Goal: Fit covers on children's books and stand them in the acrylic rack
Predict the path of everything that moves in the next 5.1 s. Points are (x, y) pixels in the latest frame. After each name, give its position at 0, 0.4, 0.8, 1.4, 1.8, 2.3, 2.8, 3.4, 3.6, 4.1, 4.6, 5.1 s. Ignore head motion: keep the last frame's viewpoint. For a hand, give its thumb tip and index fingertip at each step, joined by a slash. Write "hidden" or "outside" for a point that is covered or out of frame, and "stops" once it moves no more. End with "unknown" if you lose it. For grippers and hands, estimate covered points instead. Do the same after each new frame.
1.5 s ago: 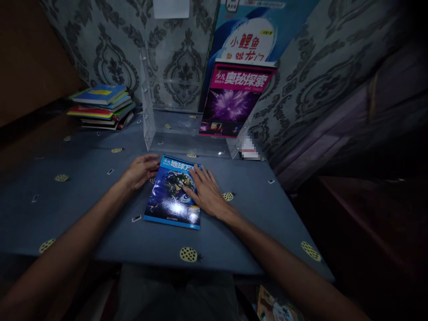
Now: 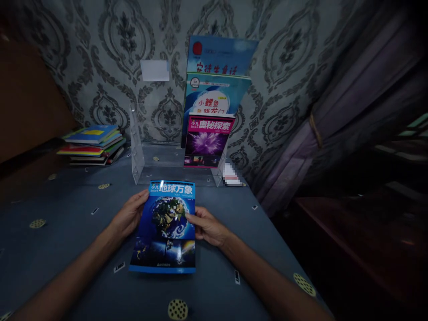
blue book with Earth cover: (167, 225) (172, 217) (173, 217) (181, 206) (194, 192) (199, 179) (219, 129) (216, 131) (215, 133) (210, 140) stops
left hand: (155, 194)/(156, 190) (157, 198)/(158, 192) (157, 199)/(159, 190) (165, 190)/(169, 185) (177, 179)/(181, 176) (182, 168)/(178, 174) (197, 125)/(195, 128) (199, 126)/(198, 127) (198, 128)/(198, 129) (193, 134)/(188, 133) (193, 131)/(189, 134) (193, 129)/(189, 132)
right hand: (184, 215)/(182, 218) (188, 207)/(185, 207) (189, 206)/(185, 207) (202, 195)/(197, 198) (213, 186)/(208, 189) (215, 175)/(212, 178) (239, 128)/(234, 127) (235, 129)/(231, 127) (234, 131)/(229, 130) (229, 138)/(223, 138) stops

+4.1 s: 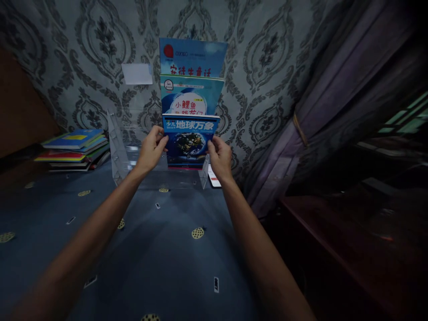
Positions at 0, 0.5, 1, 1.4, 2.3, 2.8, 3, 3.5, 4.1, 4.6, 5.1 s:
left hand: (170, 137)/(166, 136) (169, 134)/(167, 138) (170, 132)/(168, 135) (170, 134)/(169, 138) (169, 139)/(170, 145) (168, 137)/(169, 142) (169, 139)/(168, 141) (174, 141)/(170, 143) (173, 144)/(170, 144) (172, 138)/(170, 141) (172, 135)/(168, 138)

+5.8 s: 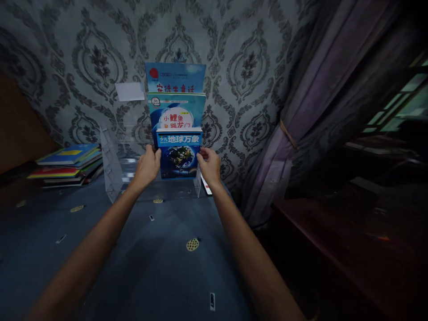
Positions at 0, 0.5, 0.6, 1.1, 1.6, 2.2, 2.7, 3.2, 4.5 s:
left hand: (159, 150)/(157, 151) (160, 148)/(159, 154) (160, 147)/(160, 156) (159, 146)/(160, 156) (159, 149)/(159, 157) (152, 163)/(154, 164) (137, 212)/(141, 214) (114, 211)/(119, 211) (65, 166)/(73, 159)
right hand: (197, 154)/(196, 149) (198, 152)/(199, 148) (198, 152)/(197, 147) (197, 155)/(194, 150) (198, 153)/(196, 150) (208, 145)/(205, 150) (134, 222)/(139, 229) (95, 257)/(101, 262) (87, 268)/(95, 273)

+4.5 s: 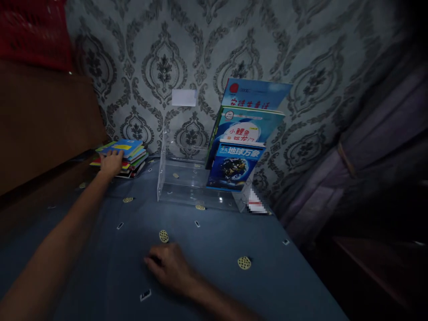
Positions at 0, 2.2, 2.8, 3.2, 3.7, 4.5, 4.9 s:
blue book with yellow heart cover: (122, 147) (150, 247) (153, 249) (155, 251) (161, 261) (169, 260) (169, 260)
right hand: (146, 262)/(155, 270) (182, 236)/(182, 242) (220, 217)/(218, 218) (187, 244)/(183, 234) (195, 245)/(191, 247) (252, 174)/(251, 166) (247, 173)/(245, 164)

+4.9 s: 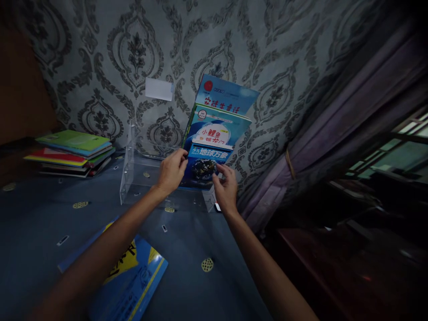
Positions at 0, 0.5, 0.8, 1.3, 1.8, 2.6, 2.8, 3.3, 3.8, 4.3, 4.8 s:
blue book with Earth cover: (205, 167) (206, 168) (205, 170) (205, 168) (208, 155) (204, 159) (204, 165) (201, 170) (201, 171) (204, 171) (204, 180)
left hand: (185, 160)/(189, 157) (191, 166)/(191, 165) (192, 164)/(185, 168) (192, 161)/(191, 163) (198, 148)/(192, 151) (194, 151)/(189, 153) (193, 158)/(188, 159) (189, 166)/(187, 167) (188, 167)/(186, 168) (193, 167)/(190, 169) (190, 175)/(188, 179)
right hand: (214, 174)/(214, 165) (218, 174)/(219, 166) (224, 169)/(229, 159) (222, 168)/(222, 165) (221, 167)/(219, 168) (218, 168)/(216, 170) (218, 175)/(216, 174) (215, 180)/(215, 175) (216, 180)/(216, 176) (220, 179)/(217, 175) (221, 178)/(219, 173)

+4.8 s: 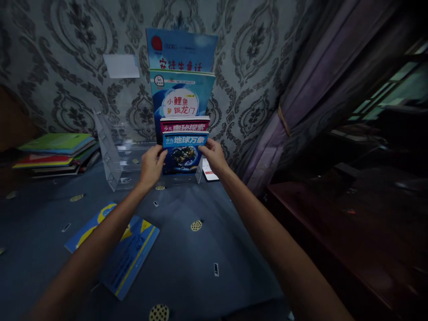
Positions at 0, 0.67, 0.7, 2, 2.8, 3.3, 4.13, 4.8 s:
blue book with Earth cover: (183, 153) (182, 160) (183, 160) (187, 168) stops
blue book with yellow heart cover: (120, 245) (120, 245) (120, 245) (120, 245) (124, 251) (128, 250) stops
left hand: (167, 151)/(166, 155) (164, 158)/(163, 154) (164, 158)/(163, 154) (131, 189)/(133, 187) (105, 216)/(109, 206) (93, 221)/(100, 209) (110, 222)/(118, 221) (131, 214)/(144, 208)
right hand: (197, 147)/(196, 143) (199, 147)/(200, 141) (199, 147)/(201, 141) (212, 169)/(210, 162) (147, 252)/(142, 242) (93, 252)/(92, 238) (138, 219)/(135, 207) (152, 205)/(140, 197)

